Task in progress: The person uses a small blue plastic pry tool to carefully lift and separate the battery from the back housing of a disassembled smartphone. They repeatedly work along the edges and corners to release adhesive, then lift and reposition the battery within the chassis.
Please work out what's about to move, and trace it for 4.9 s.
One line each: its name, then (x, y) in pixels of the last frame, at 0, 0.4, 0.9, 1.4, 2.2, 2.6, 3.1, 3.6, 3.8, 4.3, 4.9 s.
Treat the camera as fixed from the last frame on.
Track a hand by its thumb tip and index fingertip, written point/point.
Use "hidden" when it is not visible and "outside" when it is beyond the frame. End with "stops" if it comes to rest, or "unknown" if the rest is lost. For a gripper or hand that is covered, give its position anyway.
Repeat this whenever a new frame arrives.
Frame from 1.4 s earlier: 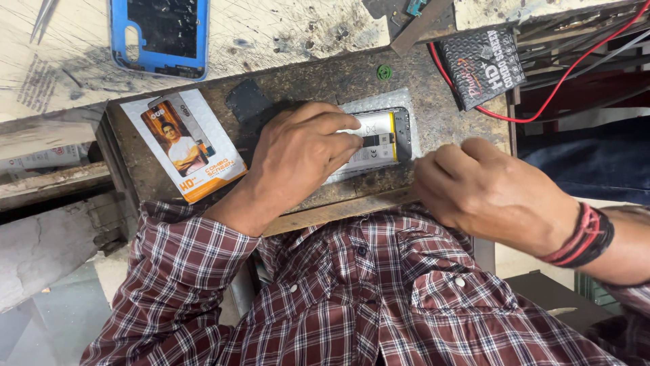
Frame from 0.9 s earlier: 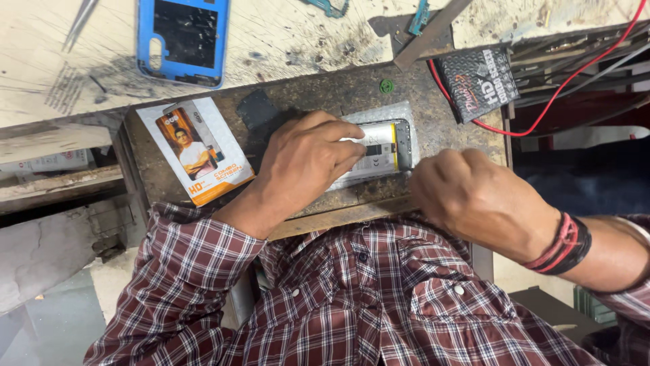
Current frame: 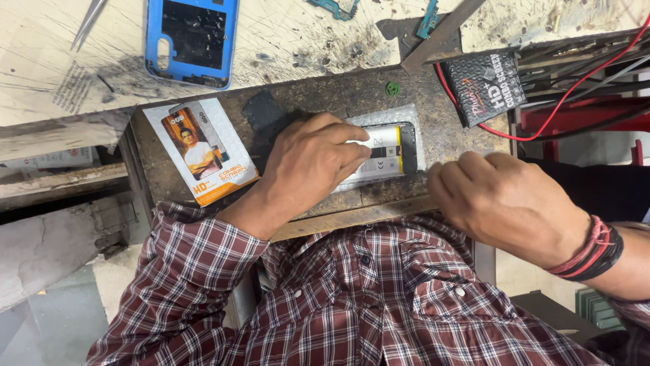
small blue pry tool: hidden hidden (444, 165) (416, 148) (452, 162) (432, 180) hidden hidden hidden hidden hidden
left hand: (363, 162)/(361, 155) (363, 163)/(362, 156) (371, 158)/(375, 151) (362, 145)/(368, 133) (256, 69)/(267, 44) (361, 182)/(366, 132) (359, 182)/(363, 128) (356, 170)/(366, 121) stops
right hand: (454, 184)/(460, 180) (461, 183)/(447, 174) (465, 176)/(440, 161) (414, 155)/(412, 138) (448, 168)/(448, 151) (460, 188)/(443, 176) (444, 207)/(426, 182) (437, 180)/(432, 168) (433, 184)/(433, 176) (434, 182)/(433, 173) (430, 185)/(437, 172)

